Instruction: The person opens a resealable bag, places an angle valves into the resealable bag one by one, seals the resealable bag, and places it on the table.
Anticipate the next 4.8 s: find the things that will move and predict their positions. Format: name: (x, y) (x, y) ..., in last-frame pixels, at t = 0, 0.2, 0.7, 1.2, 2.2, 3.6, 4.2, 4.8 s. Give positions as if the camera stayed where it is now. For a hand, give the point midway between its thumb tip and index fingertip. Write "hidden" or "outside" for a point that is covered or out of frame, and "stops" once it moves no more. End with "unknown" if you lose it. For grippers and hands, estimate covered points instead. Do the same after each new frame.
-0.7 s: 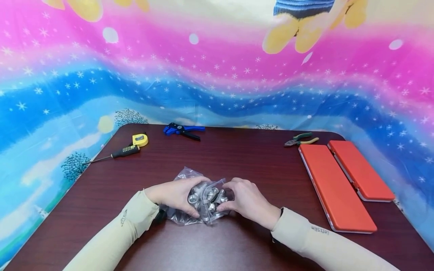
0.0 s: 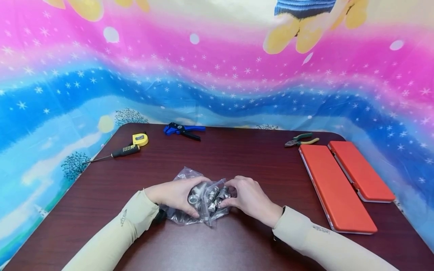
clear resealable bag of metal valves: (201, 201) (201, 201) (201, 201) (198, 203) (198, 205) (245, 169) stops
left hand: (203, 199) (203, 199) (203, 199) (205, 188) (219, 176) (222, 140) (215, 134) (213, 137)
right hand: (219, 196) (221, 194) (207, 225) (207, 223) (217, 222) (275, 141) (276, 138) (274, 142)

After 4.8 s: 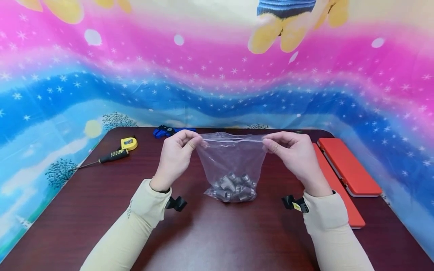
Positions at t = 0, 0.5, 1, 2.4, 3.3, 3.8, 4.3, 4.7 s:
clear resealable bag of metal valves: (231, 168) (232, 169) (234, 171) (231, 182) (231, 181) (232, 182) (233, 180) (233, 179)
left hand: (199, 139) (200, 140) (201, 142) (214, 154) (213, 157) (215, 160) (212, 157) (210, 154)
right hand: (260, 142) (262, 142) (266, 144) (218, 157) (233, 159) (236, 161) (238, 158) (242, 157)

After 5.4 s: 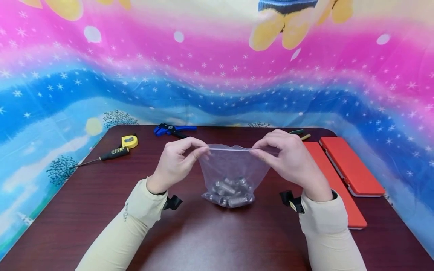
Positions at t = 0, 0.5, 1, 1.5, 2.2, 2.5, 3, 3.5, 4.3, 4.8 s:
left hand: (205, 151) (203, 149) (201, 148) (199, 147) (204, 150) (203, 149) (203, 150) (199, 149) stops
right hand: (248, 153) (252, 153) (255, 151) (263, 149) (215, 151) (206, 150) (210, 154) (232, 156) (266, 156) (267, 151)

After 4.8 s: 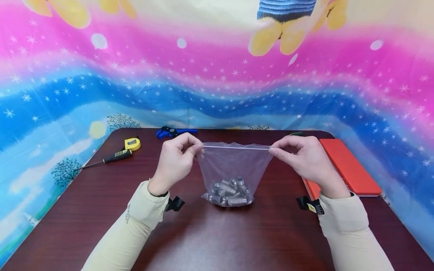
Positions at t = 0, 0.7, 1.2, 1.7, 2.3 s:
clear resealable bag of metal valves: (232, 174) (233, 195) (229, 200) (225, 192) (224, 191)
left hand: (200, 147) (197, 160) (201, 155) (202, 156) (201, 171)
right hand: (267, 151) (282, 166) (258, 158) (243, 155) (240, 170)

